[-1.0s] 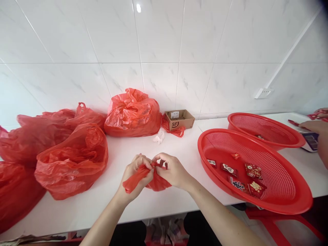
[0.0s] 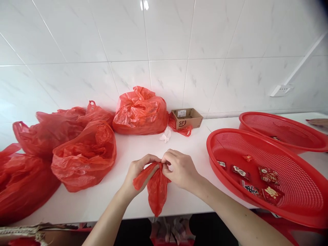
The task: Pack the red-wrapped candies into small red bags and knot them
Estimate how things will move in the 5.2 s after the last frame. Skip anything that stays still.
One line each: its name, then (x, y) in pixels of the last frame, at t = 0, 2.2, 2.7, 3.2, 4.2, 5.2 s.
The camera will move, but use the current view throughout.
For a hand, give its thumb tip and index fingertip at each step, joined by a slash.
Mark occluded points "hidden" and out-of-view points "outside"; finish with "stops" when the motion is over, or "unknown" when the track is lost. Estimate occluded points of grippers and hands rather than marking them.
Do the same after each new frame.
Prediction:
small red plastic bag: hidden hidden hidden hidden (60, 121) (175, 179)
right hand: (167, 164)/(164, 166) (174, 194)/(173, 193) (174, 194)/(173, 194) (174, 193)/(173, 193) (175, 192)/(172, 193) (170, 194)/(173, 194)

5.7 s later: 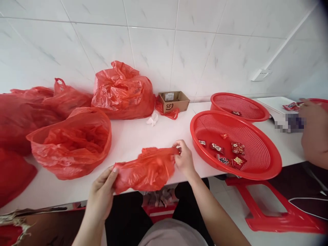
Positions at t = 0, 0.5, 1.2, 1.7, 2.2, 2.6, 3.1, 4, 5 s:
small red plastic bag: (147, 171) (148, 166) (149, 164) (142, 169) (151, 169) (156, 171) (165, 181) (163, 171) (158, 167)
red plastic colander basket: (235, 144) (235, 144) (235, 144) (235, 144) (235, 144) (228, 141) (203, 133) stops
small red candy with white label: (202, 143) (202, 143) (202, 143) (202, 143) (202, 143) (202, 143) (202, 143) (179, 134) (152, 158)
dark red candy with white emblem: (216, 147) (216, 147) (216, 147) (216, 147) (216, 147) (216, 147) (216, 147) (216, 147) (194, 139)
left hand: (117, 167)/(121, 163) (145, 170)/(144, 157) (132, 161)/(132, 162) (117, 170)/(117, 164) (129, 172)/(130, 165) (134, 170)/(134, 163) (141, 168)/(141, 161) (140, 167)/(139, 157) (139, 165)/(136, 154)
right hand: (175, 153)/(173, 148) (165, 149)/(166, 144) (143, 165)/(143, 167) (165, 168)/(158, 161) (168, 175)/(161, 163) (200, 155)/(197, 145) (180, 134)/(177, 126) (182, 137)/(178, 135) (190, 145)/(187, 134)

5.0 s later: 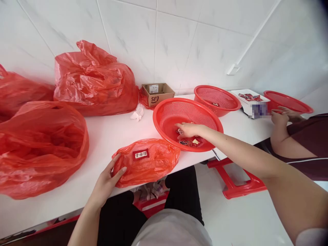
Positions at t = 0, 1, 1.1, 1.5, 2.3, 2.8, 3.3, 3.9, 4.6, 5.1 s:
dark red candy with white emblem: (180, 131) (142, 164) (142, 164) (142, 164) (142, 164) (142, 164) (142, 164) (142, 164) hidden hidden
red candy packet with gold circles: (221, 135) (221, 135) (217, 135) (197, 135) (159, 145) (154, 160) (156, 159) (156, 159) (149, 159) (142, 167)
red candy packet with black lettering: (185, 142) (185, 142) (185, 142) (185, 142) (185, 142) (185, 142) (178, 139) (163, 132) (138, 155) (138, 155)
left hand: (126, 164)/(121, 152) (125, 166)/(119, 153) (125, 165)/(119, 153) (126, 164)/(119, 152) (125, 164)/(119, 153) (125, 165)/(119, 153) (125, 165)/(119, 153) (124, 164)/(111, 152) (127, 162)/(120, 150) (130, 166)/(132, 164)
right hand: (178, 137)/(174, 127) (155, 134)/(147, 130) (166, 124)/(160, 120) (198, 140)/(192, 133) (165, 140)/(166, 142) (156, 175)/(153, 173) (177, 142)/(175, 145) (157, 133)/(152, 131) (153, 152)/(146, 151) (145, 156)/(138, 155)

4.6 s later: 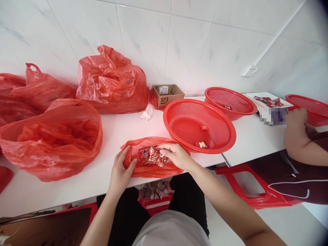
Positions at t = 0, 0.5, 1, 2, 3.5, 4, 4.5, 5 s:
small red plastic bag: (151, 159) (156, 156) (157, 156) (152, 161) (155, 159) (149, 157) (152, 144) (155, 137)
red candy packet with gold circles: (157, 158) (150, 165) (141, 163) (162, 152) (162, 152) (162, 152) hidden hidden
red candy packet with yellow emblem: (202, 145) (202, 145) (202, 145) (198, 144) (155, 168) hidden hidden hidden
left hand: (135, 159)/(129, 147) (139, 163)/(140, 162) (135, 162)/(138, 163) (132, 169)/(127, 158) (134, 160)/(129, 150) (103, 158)/(101, 153) (103, 112)/(103, 118) (126, 130)/(127, 98)
right hand: (160, 152)/(154, 150) (153, 155)/(146, 153) (145, 155)/(138, 154) (198, 147)/(197, 140) unknown

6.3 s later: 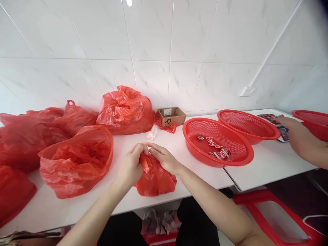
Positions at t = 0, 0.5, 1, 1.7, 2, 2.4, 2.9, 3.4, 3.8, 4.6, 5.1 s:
small red plastic bag: (155, 178) (153, 183) (153, 178) (155, 172) (159, 174) (159, 177) (155, 178) (158, 179) (154, 189) (161, 177) (161, 171)
left hand: (142, 159)/(145, 156) (143, 162)/(150, 151) (144, 165)/(149, 151) (147, 165)/(152, 158) (145, 173)/(149, 164) (143, 176)/(151, 167) (142, 190)/(147, 193) (154, 162)/(152, 154) (156, 169)/(160, 167) (162, 173)/(163, 167) (148, 159)/(151, 160)
right hand: (150, 150)/(143, 148) (163, 148)/(159, 148) (166, 135)/(165, 143) (161, 154)/(159, 150) (166, 153)/(163, 150) (164, 157)/(161, 159) (166, 139)/(167, 146) (159, 131)/(161, 139) (156, 141)/(155, 139) (161, 135)/(160, 145) (174, 135)/(165, 139)

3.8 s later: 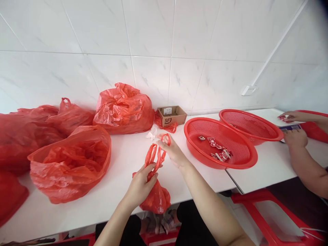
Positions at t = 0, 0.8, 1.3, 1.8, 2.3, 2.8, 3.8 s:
small red plastic bag: (155, 195) (163, 182) (162, 175) (166, 186) (153, 187) (151, 178) (143, 188)
left hand: (156, 173)/(161, 170) (163, 177)/(164, 170) (149, 162)/(152, 163) (164, 170)/(161, 178) (155, 161)/(155, 169) (151, 175)/(149, 174) (145, 168)/(146, 165)
right hand: (157, 143)/(155, 141) (162, 138)/(161, 148) (176, 137)/(166, 141) (150, 150)/(147, 150) (158, 152)/(155, 147) (157, 170)/(152, 167) (148, 170)/(148, 170)

